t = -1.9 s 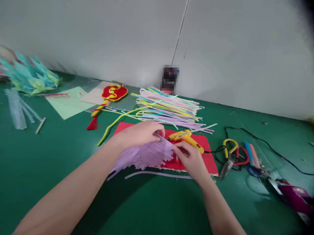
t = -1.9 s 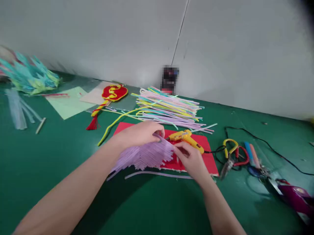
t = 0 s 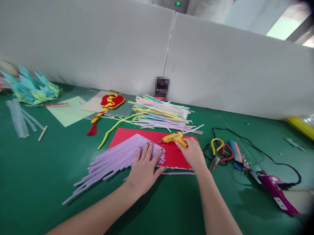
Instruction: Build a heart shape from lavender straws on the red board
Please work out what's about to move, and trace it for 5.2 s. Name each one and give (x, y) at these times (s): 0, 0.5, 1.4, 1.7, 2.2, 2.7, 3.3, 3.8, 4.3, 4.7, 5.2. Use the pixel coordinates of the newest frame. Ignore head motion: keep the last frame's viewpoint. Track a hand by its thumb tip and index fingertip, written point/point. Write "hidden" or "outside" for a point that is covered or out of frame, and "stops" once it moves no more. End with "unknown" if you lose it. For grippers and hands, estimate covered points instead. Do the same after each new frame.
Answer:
fan-shaped panel of lavender pipe cleaners: (124, 156) (126, 154) (126, 154) (126, 154) (129, 153) (138, 145) (133, 146) (135, 145) (136, 145) stops
yellow hot glue gun: (177, 138) (180, 140) (203, 137) stops
right hand: (178, 142)/(181, 140) (187, 146)/(187, 145) (208, 144)/(209, 143) (190, 136)/(188, 136) (171, 141)/(169, 146) (176, 138)/(173, 142) (176, 137)/(173, 142) (178, 138)/(175, 143) (178, 139)/(175, 144) (178, 139)/(175, 144) (174, 143)/(173, 145)

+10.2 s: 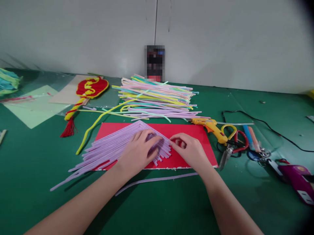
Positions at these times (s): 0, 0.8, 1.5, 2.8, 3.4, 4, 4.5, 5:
left hand: (155, 148)/(161, 138) (156, 149)/(166, 143) (154, 146)/(151, 149) (148, 140)/(152, 135) stops
right hand: (171, 143)/(171, 142) (174, 139)/(171, 140) (175, 136)/(173, 138) (160, 135)/(168, 137) (158, 140)/(169, 138) (158, 140)/(170, 138) (158, 141)/(169, 138) (159, 143)/(170, 138)

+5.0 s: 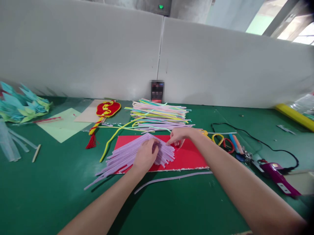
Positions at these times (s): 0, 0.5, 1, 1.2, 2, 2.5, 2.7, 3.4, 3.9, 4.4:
left hand: (156, 147)/(159, 143) (156, 146)/(159, 143) (157, 147)/(160, 144) (159, 149)/(164, 144) (162, 155)/(167, 142) (163, 155)/(166, 141) (163, 155)/(166, 141) (165, 153)/(169, 140) (168, 152)/(172, 139) (161, 145)/(163, 132)
right hand: (166, 149)/(173, 145) (166, 149)/(173, 145) (168, 149)/(173, 145) (170, 149)/(173, 145) (173, 153)/(173, 147) (177, 150)/(172, 147) (176, 149)/(171, 150) (175, 149)/(171, 150) (175, 149)/(172, 151) (177, 145)/(173, 146)

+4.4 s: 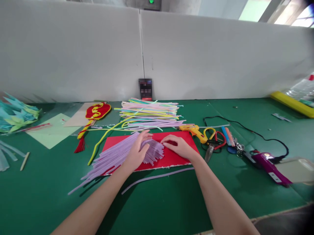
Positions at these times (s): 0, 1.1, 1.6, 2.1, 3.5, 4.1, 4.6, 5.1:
right hand: (164, 143)/(162, 144) (161, 142)/(158, 143) (159, 144)/(155, 143) (163, 140)/(158, 140) stops

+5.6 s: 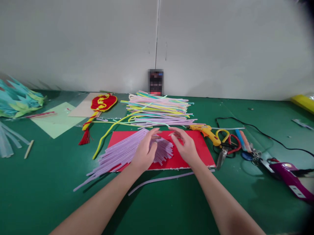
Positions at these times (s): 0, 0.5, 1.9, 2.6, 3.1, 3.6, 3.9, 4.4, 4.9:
left hand: (155, 143)/(159, 130) (156, 143)/(162, 132) (158, 147)/(165, 134) (159, 145)/(166, 135) (160, 146)/(167, 135) (163, 152)/(168, 134) (163, 152)/(168, 134) (161, 147)/(168, 135) (156, 141)/(166, 134)
right hand: (172, 136)/(170, 130) (171, 139)/(168, 141) (170, 137)/(167, 136) stops

